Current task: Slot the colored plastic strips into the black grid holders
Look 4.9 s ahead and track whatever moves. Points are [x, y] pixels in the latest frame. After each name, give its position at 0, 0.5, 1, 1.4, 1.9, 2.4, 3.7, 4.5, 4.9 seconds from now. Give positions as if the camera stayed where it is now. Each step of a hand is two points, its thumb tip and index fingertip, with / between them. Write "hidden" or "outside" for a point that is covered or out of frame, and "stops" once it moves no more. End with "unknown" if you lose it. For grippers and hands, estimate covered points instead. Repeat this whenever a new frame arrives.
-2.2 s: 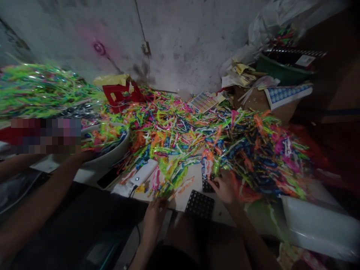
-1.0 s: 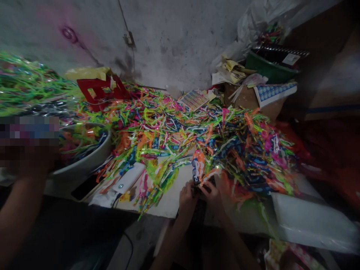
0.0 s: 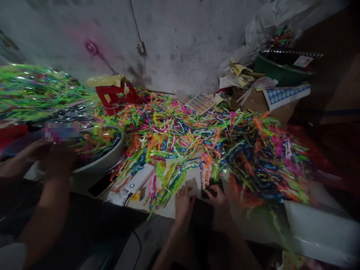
black grid holder: [202, 214] [202, 214] [202, 214] [206, 216] [198, 211] [189, 204] stops
lime green plastic strip: hidden [166, 181] [178, 187] [224, 180] [215, 175] [215, 173] [216, 174] [216, 174] hidden
blue and white plastic strip: hidden hidden hidden hidden hidden hidden hidden [172, 173] [204, 184]
left hand: [191, 194]/[191, 190] [163, 189]/[160, 194] [177, 204]/[176, 204] [198, 216]/[198, 208] [195, 222]/[194, 207] [187, 213]/[184, 199] [167, 187]/[167, 183] [166, 183]/[164, 182] [188, 208]/[192, 196]
right hand: [207, 189]/[208, 189] [208, 196]/[206, 198] [191, 207]/[188, 204] [212, 193]/[211, 192] [210, 188]/[212, 192] [208, 189]/[209, 191] [213, 199]/[212, 198] [203, 209]/[201, 208] [193, 203]/[195, 201]

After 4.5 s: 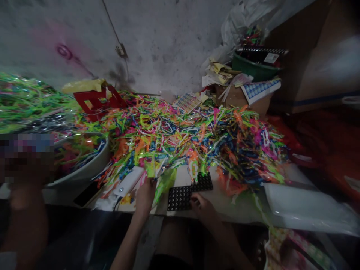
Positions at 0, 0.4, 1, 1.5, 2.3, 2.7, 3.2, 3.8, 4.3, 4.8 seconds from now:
black grid holder: [180, 198] [180, 198] [180, 198] [180, 198] [180, 198] [180, 198] [180, 198] [175, 207] [184, 207] [189, 205]
black grid holder with strips: [202, 182] [202, 182] [202, 182] [202, 182] [202, 182] [202, 182] [202, 182] [200, 186] [188, 187] [193, 181]
blue and white plastic strip: [160, 172] [191, 178] [229, 167] [210, 178] [201, 174] [200, 172] [198, 177] [183, 174] stops
left hand: [155, 182]/[153, 181] [176, 201]/[180, 190] [187, 196]/[186, 194] [191, 187]/[189, 186] [192, 187]/[191, 185] [191, 186]/[191, 185] [190, 190]/[190, 189] [182, 216]/[179, 199] [194, 229]/[193, 208] [200, 222]/[195, 199]
right hand: [191, 201]/[190, 200] [177, 195]/[181, 194] [214, 177]/[215, 175] [200, 187]/[200, 186] [196, 186]/[198, 185] [195, 185]/[200, 185] [194, 189]/[197, 189] [196, 198]/[191, 193] [188, 195]/[182, 194] [192, 190]/[186, 190]

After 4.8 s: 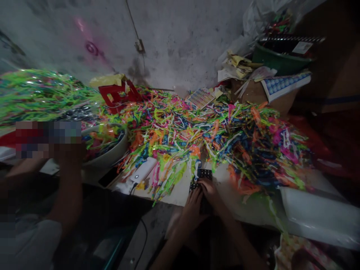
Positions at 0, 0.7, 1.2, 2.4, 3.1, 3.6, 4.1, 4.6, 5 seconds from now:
lime green plastic strip: hidden [172, 175] [171, 177] [209, 155] [207, 156] hidden hidden hidden hidden
green and white plastic strip: hidden hidden hidden [170, 177] [163, 163] [207, 166] [212, 156] [210, 156] [208, 154]
left hand: [208, 216]/[204, 193] [171, 189]/[168, 189] [163, 185]/[163, 188] [163, 196]/[165, 191] [170, 183]/[168, 179] [201, 192]/[199, 182] [167, 192]/[166, 187] [156, 196]/[153, 193] [160, 197]/[158, 196]
right hand: [202, 185]/[196, 184] [201, 188]/[196, 186] [191, 195]/[187, 194] [201, 166]/[203, 167] [198, 168]/[198, 168] [202, 189]/[198, 187] [206, 166]/[209, 168] [204, 167]/[207, 169] [202, 166]/[205, 168]

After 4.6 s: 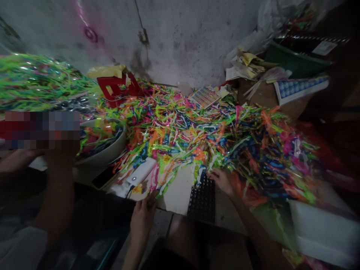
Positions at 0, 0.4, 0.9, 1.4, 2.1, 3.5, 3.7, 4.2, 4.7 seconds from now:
green and white plastic strip: [167, 181] [169, 181] [169, 177] [208, 186] [215, 165] [213, 166] [213, 166] [213, 166] hidden
pink and white plastic strip: [154, 178] [154, 178] [154, 178] [154, 178] [154, 178] [175, 176] [193, 184] [225, 166] [214, 169]
left hand: [155, 202]/[151, 197] [159, 203]/[157, 201] [169, 199]/[165, 197] [201, 211]/[197, 206] [175, 204]/[172, 199] [168, 210]/[165, 208] [181, 214]/[178, 210] [157, 199]/[151, 191] [150, 192]/[145, 189]
right hand: [208, 173]/[211, 175] [206, 172]/[209, 174] [206, 174]/[210, 176] [204, 209]/[204, 204] [206, 176]/[205, 177] [187, 199]/[186, 195] [188, 205]/[187, 200] [216, 179]/[217, 177] [208, 177]/[208, 177]

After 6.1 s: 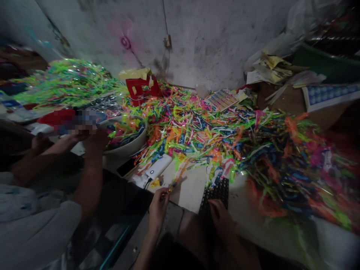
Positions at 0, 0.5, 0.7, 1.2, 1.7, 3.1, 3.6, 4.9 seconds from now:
orange and white strip with blue tip: [179, 173] [179, 174] [177, 176] hidden hidden [188, 177] stops
lime strip with pink and yellow tip: hidden hidden hidden hidden hidden [189, 220] [198, 224] [215, 223]
left hand: [169, 193]/[168, 190] [173, 198]/[172, 188] [166, 203]/[163, 194] [158, 205]/[153, 199] [159, 204]/[151, 200] [182, 225]/[183, 217] [191, 232]/[192, 221] [211, 230]/[214, 223]
right hand: [213, 206]/[208, 201] [190, 207]/[184, 203] [184, 209]/[178, 206] [171, 184]/[169, 184] [179, 182]/[174, 186] [201, 225]/[192, 218] [211, 232]/[199, 223] [222, 224]/[216, 223]

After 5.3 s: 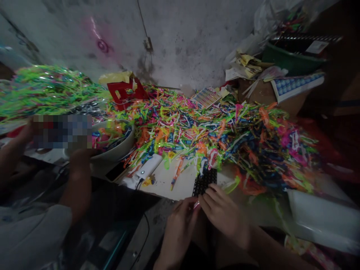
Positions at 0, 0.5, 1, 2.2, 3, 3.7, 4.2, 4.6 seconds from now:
orange and white strip with blue tip: [178, 172] [178, 172] [178, 172] [178, 172] [177, 171] [177, 170] [171, 165] [209, 177]
lime strip with pink and yellow tip: [200, 202] [204, 179] [196, 186] [218, 176] [217, 164] [218, 162] [216, 160] hidden
left hand: [197, 207]/[198, 202] [200, 202]/[199, 197] [204, 203]/[212, 207] [211, 198]/[212, 196] [174, 192]/[173, 188] [172, 189]/[169, 184] [172, 182]/[169, 183] [199, 193]/[198, 192]
right hand: [201, 203]/[198, 200] [203, 201]/[198, 197] [205, 206]/[202, 201] [211, 194]/[210, 194] [206, 173]/[207, 178] [207, 176]/[203, 172] [205, 176]/[204, 173] [204, 190]/[203, 191]

